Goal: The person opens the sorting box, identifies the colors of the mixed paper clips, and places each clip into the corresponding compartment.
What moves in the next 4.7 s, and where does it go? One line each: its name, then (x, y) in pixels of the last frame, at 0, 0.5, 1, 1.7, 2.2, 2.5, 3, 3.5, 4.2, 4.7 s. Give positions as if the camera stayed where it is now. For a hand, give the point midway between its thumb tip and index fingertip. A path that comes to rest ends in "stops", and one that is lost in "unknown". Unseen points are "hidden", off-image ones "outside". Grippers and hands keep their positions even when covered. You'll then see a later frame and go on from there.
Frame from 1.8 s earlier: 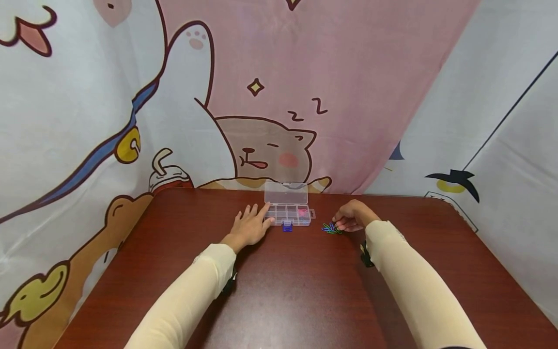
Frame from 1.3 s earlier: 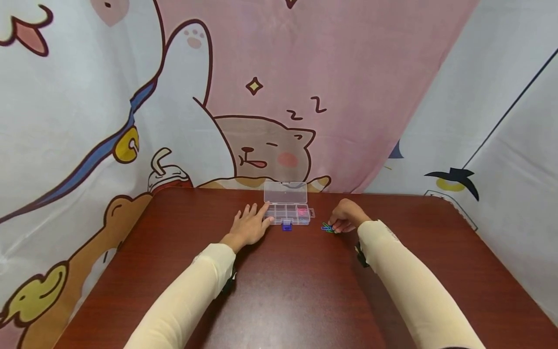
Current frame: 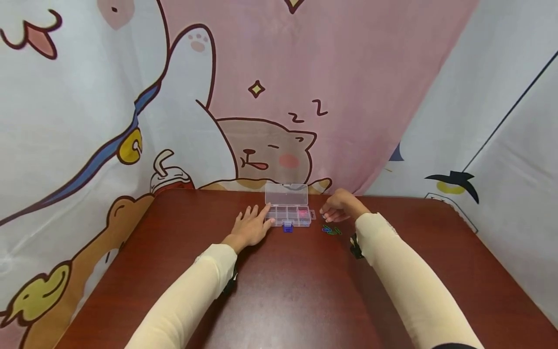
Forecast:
blue paper clip: (323, 216) (311, 218) (306, 218) (304, 221) (304, 221) (304, 221) (304, 221) (304, 221) (304, 221) hidden
blue paper clip: (328, 231) (328, 231) (328, 231) (328, 231) (328, 231) (326, 231) (327, 232) (326, 232) (323, 222) (310, 218)
right hand: (328, 213) (316, 216) (312, 216) (320, 215) (331, 225) (331, 227) (331, 231) (331, 231) (329, 220) (315, 212)

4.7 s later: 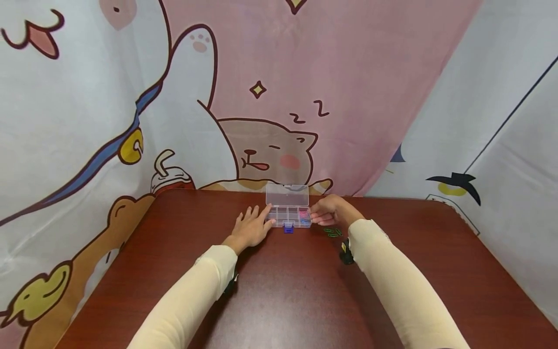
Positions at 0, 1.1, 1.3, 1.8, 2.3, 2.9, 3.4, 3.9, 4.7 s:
green paper clip: hidden hidden (329, 231) (329, 231) (329, 231) (328, 232) (328, 233) (328, 232) (313, 220)
right hand: (315, 213) (313, 215) (316, 215) (329, 219) (335, 227) (334, 232) (335, 231) (335, 231) (317, 215)

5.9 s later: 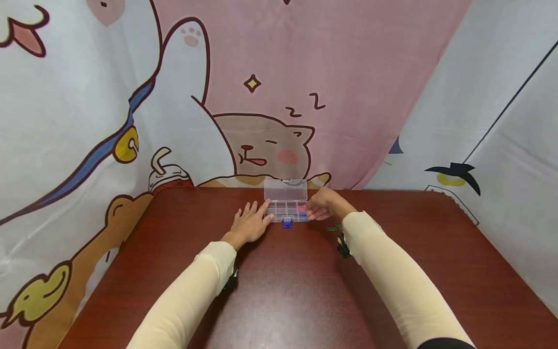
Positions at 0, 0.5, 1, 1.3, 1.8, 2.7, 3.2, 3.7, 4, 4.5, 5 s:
green paper clip: (337, 226) (337, 226) (338, 224) (338, 226) (336, 226) (333, 220) (313, 213) (295, 212) (295, 212) (292, 217) (292, 217)
right hand: (312, 210) (332, 210) (344, 219) (343, 224) (343, 226) (339, 218) (319, 211) (301, 210) (301, 210) (307, 210) (325, 215)

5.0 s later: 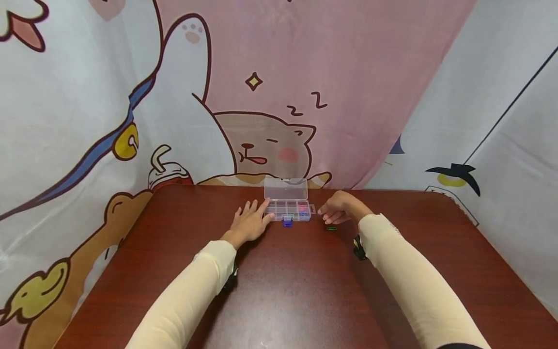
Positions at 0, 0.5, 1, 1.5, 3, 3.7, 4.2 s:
green paper clip: (331, 229) (331, 229) (332, 230) (331, 230) (296, 212) stops
right hand: (326, 214) (338, 225) (338, 230) (338, 230) (303, 210) (308, 211) (310, 210)

